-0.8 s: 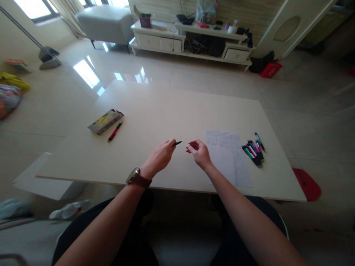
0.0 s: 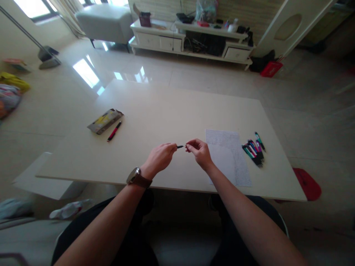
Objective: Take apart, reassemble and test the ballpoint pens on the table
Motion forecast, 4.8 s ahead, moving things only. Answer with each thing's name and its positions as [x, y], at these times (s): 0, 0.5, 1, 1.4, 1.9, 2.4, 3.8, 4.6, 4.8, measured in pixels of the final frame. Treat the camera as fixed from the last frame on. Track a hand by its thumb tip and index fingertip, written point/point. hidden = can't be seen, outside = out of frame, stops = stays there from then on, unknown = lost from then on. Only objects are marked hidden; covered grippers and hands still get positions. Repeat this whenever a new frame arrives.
white pen with black grip: [177, 147] [180, 148] [181, 146] [181, 147] [179, 149] [213, 146] [208, 167] [211, 161] [214, 153]
scribbled sheet of paper: [227, 157] [227, 157] [227, 157] [227, 157] [227, 157] [227, 157] [206, 183] [206, 182] [202, 175]
left hand: [176, 148]/[177, 153] [179, 150]/[177, 151] [179, 148]/[177, 151] [180, 147]/[176, 148] [178, 149]/[172, 151] [177, 147]/[174, 144] [188, 176]/[190, 155] [185, 176]/[188, 154] [183, 166]/[185, 150]
right hand: [186, 145]/[186, 145] [187, 142]/[188, 155] [187, 143]/[188, 153] [187, 142]/[189, 153] [180, 154]/[180, 153] [207, 141]/[205, 141] [195, 167]/[198, 168] [199, 157]/[198, 163] [204, 148]/[202, 150]

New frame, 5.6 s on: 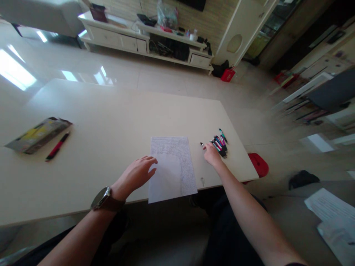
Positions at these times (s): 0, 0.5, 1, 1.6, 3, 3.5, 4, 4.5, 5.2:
white pen with black grip: [204, 147] [212, 148] stops
red pen barrel: [57, 148] [57, 148] [57, 148] [116, 146] [149, 161] [146, 156] stops
black pen grip section: [64, 138] [64, 138] [64, 138] [122, 138] hidden [151, 155] stops
left hand: [156, 169]/[159, 164] [153, 166]/[158, 159] [75, 158]/[69, 153] [114, 156]/[115, 151] [154, 163]/[153, 164] [148, 163]/[147, 160] [146, 162]/[146, 162] stops
right hand: [209, 151]/[203, 150] [180, 160]/[179, 153] [174, 156]/[172, 152] [173, 156]/[173, 154] [153, 159]/[156, 166] [156, 149]/[154, 165] [152, 155]/[154, 160] [153, 156]/[156, 154] [154, 156]/[156, 155]

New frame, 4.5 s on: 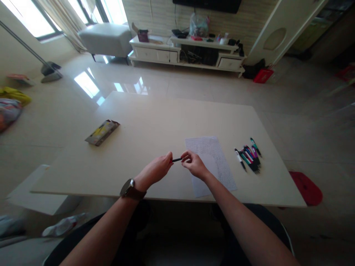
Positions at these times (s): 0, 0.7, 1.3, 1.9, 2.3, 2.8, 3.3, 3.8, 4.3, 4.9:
red pen barrel: [174, 160] [174, 160] [175, 160] [168, 160] [160, 160] [151, 159] stops
black pen grip section: [177, 160] [177, 160] [178, 159] [196, 148] [194, 150] [205, 145] [201, 147] [190, 152] [190, 154] [184, 160]
thin pen refill: hidden hidden hidden [185, 156] [182, 158] [180, 156] [171, 161] stops
left hand: [173, 163]/[172, 164] [173, 163]/[171, 164] [173, 163]/[172, 164] [171, 161]/[170, 158] [166, 160]/[165, 155] [175, 161]/[174, 164] [165, 165]/[164, 167] [174, 164]/[172, 161] [168, 156]/[169, 158] [182, 164]/[183, 164]
right hand: [180, 161]/[182, 158] [180, 160]/[182, 159] [180, 159]/[183, 157] [189, 149]/[189, 151] [186, 152]/[186, 153] [196, 146]/[195, 147] [193, 148]/[193, 151] [183, 156]/[183, 158] [182, 157]/[182, 160] [182, 158]/[187, 161]

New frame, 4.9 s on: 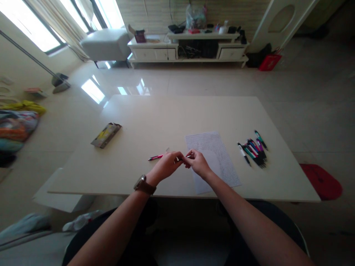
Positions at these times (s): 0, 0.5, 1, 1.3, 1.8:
black pen grip section: [183, 157] [172, 161] [172, 162] [168, 162] [168, 162]
left hand: [182, 161]/[183, 161] [170, 163]/[171, 165] [170, 161]/[170, 166] [164, 163]/[165, 165] [166, 164]/[166, 163]
right hand: [181, 155]/[187, 157] [174, 161]/[176, 161] [177, 163]/[177, 163] [181, 160]/[181, 161] [180, 164]/[176, 160]

